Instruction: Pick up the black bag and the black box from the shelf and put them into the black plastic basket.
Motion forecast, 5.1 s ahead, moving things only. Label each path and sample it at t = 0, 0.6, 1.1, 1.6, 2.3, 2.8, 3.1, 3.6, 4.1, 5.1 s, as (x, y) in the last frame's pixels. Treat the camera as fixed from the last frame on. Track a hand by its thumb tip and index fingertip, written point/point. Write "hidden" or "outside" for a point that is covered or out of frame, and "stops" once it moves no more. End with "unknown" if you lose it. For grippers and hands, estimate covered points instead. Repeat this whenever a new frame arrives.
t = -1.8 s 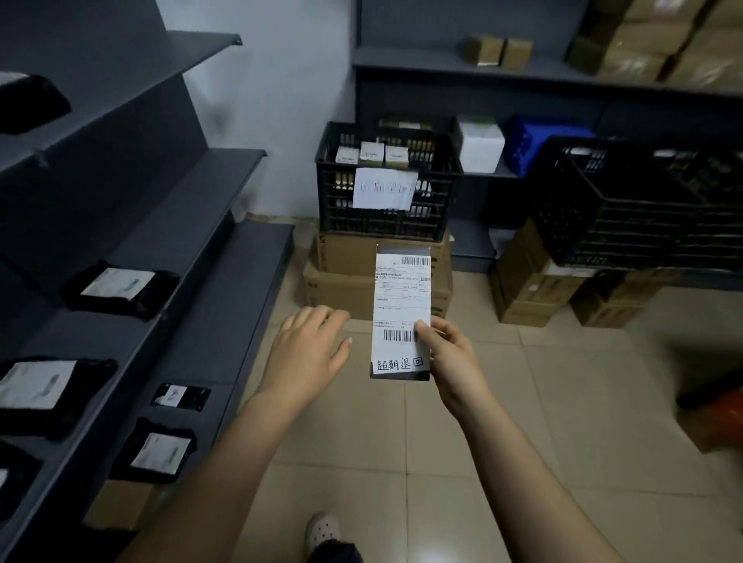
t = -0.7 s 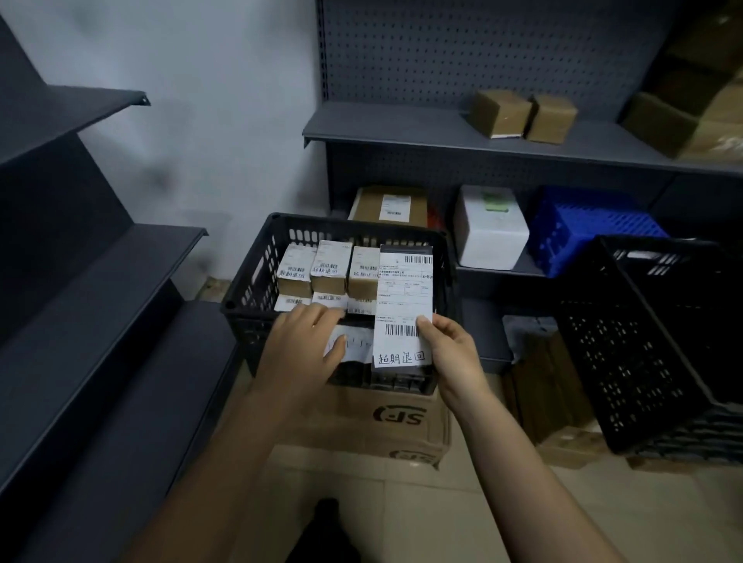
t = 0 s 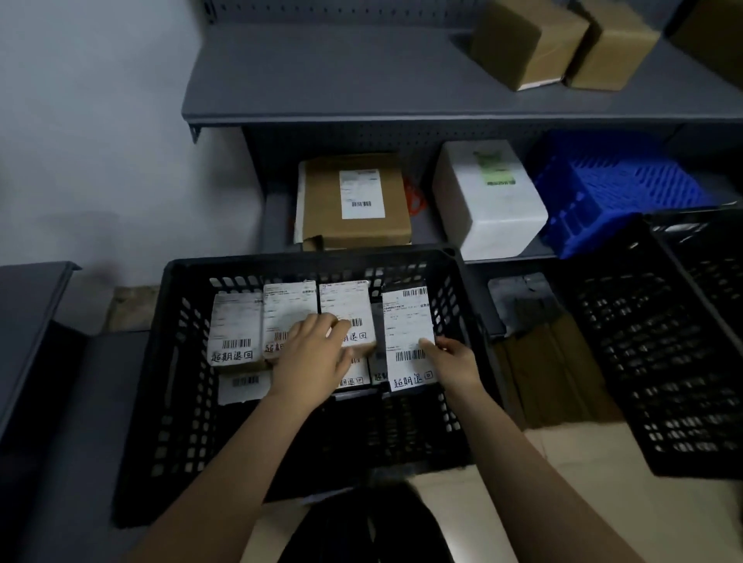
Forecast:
flat black box with shipping label: (409, 338) (393, 339) (393, 326) (393, 326) hidden hidden hidden hidden hidden hidden
left hand: (345, 355)/(345, 332) (344, 364)/(345, 340) (355, 352)/(352, 336) (266, 544)/(245, 545) unknown
right hand: (422, 339)/(425, 343) (401, 338)/(409, 333) (393, 346)/(388, 336) (294, 495)/(276, 491) unknown

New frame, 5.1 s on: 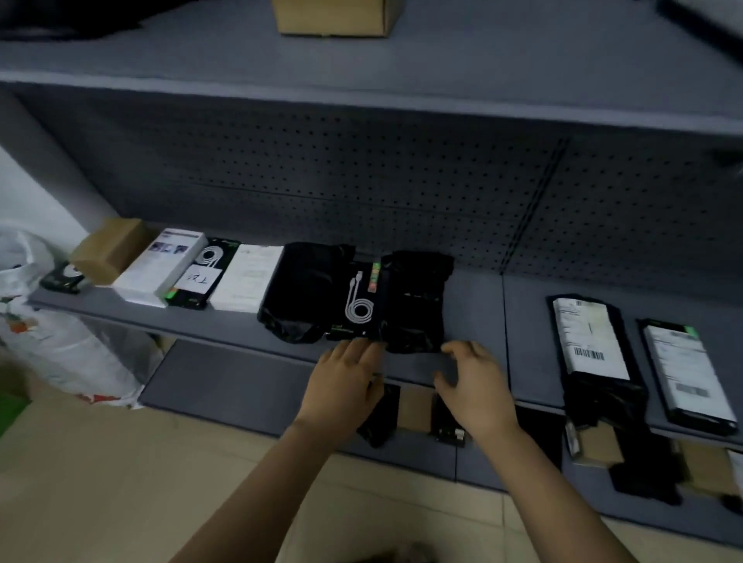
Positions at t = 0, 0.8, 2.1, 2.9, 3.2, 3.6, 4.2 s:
black bag with shipping label: (416, 300) (461, 310) (456, 314) (449, 326) (449, 320) (443, 318) (443, 318)
left hand: (379, 382)/(380, 351) (424, 344)/(432, 318) (419, 366)/(418, 322) (416, 347)/(411, 326) (352, 371)/(351, 350) (295, 343)/(298, 324) (262, 365)/(268, 353)
right hand: (437, 373)/(443, 348) (484, 355)/(482, 321) (465, 372)/(480, 356) (462, 357)/(469, 343) (417, 353)/(419, 339) (358, 353)/(373, 340) (328, 336)/(361, 323)

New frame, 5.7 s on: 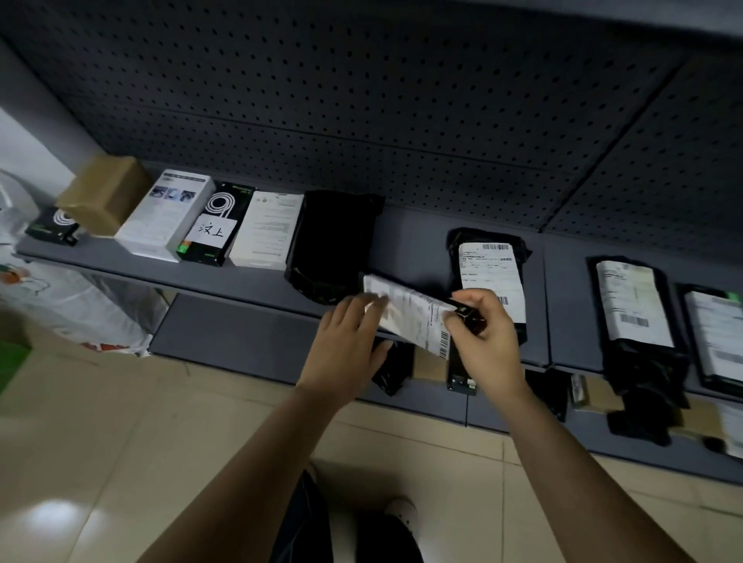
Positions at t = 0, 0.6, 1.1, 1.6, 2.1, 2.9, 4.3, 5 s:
black cable box with shipping label: (416, 316) (411, 350) (411, 325) (599, 462) outside hidden hidden hidden
left hand: (388, 338)/(382, 299) (396, 333)/(394, 328) (310, 316)/(317, 301) (517, 435)/(522, 395) unknown
right hand: (446, 313)/(452, 296) (439, 343)/(458, 320) (424, 319)/(441, 304) (724, 549)/outside unknown

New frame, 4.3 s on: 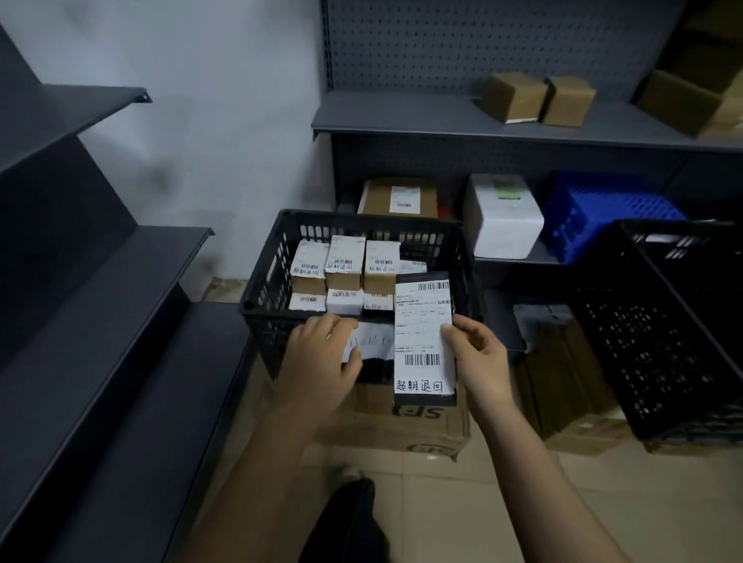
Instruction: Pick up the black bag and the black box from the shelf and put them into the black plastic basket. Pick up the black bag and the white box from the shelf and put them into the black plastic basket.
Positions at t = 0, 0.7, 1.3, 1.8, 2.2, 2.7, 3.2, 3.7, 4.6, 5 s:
black cable box with shipping label: (424, 338) (428, 303) (418, 312) (414, 281) (414, 281) hidden hidden hidden hidden hidden
left hand: (354, 348)/(351, 331) (374, 261)/(376, 251) (378, 269)/(381, 261) (382, 254)/(373, 249) (318, 379)/(295, 383) unknown
right hand: (446, 328)/(449, 321) (430, 259)/(434, 263) (425, 270)/(428, 268) (404, 251)/(400, 245) (326, 353)/(311, 347) outside unknown

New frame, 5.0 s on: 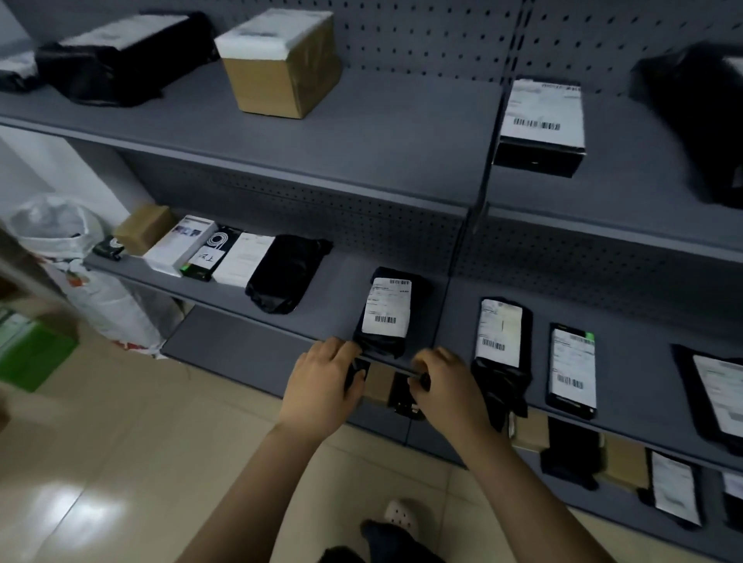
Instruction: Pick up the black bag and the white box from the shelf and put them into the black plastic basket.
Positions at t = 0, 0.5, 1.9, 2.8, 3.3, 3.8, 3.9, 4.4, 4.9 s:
left hand: (357, 376)/(354, 358) (367, 328)/(357, 310) (326, 354)/(326, 340) (154, 334)/(164, 331) (220, 303)/(228, 288) (257, 294)/(259, 275) (264, 301)/(269, 283) (253, 281)/(263, 268) (245, 303)/(248, 276)
right hand: (411, 377)/(412, 364) (397, 330)/(412, 322) (358, 345)/(357, 331) (217, 343)/(228, 331) (260, 311)/(273, 305) (281, 295)/(291, 291) (283, 294)/(299, 286) (255, 304)/(267, 284) (275, 307)/(287, 298)

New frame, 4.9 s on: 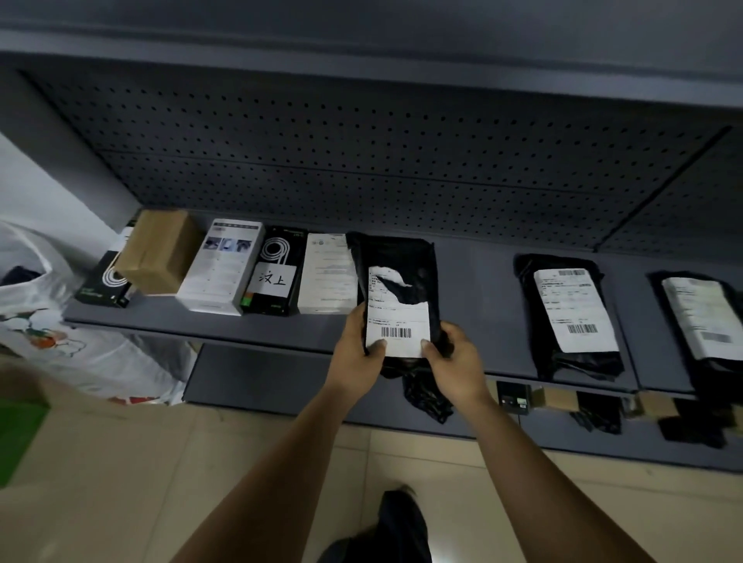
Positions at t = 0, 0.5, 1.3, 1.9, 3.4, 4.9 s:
black bag with torn label: (398, 302) (423, 290) (430, 302) (422, 301) stops
flat white box with shipping label: (327, 273) (327, 273) (327, 273) (327, 273) (308, 279) (271, 345)
left hand: (379, 344)/(368, 303) (398, 337)/(393, 291) (362, 376)/(360, 355) (253, 346)/(262, 318) (295, 317)/(291, 288) (192, 355)/(199, 313)
right hand: (426, 343)/(432, 324) (453, 337)/(465, 315) (439, 371)/(442, 359) (337, 368)/(349, 350) (323, 314)/(319, 306) (282, 348)/(297, 315)

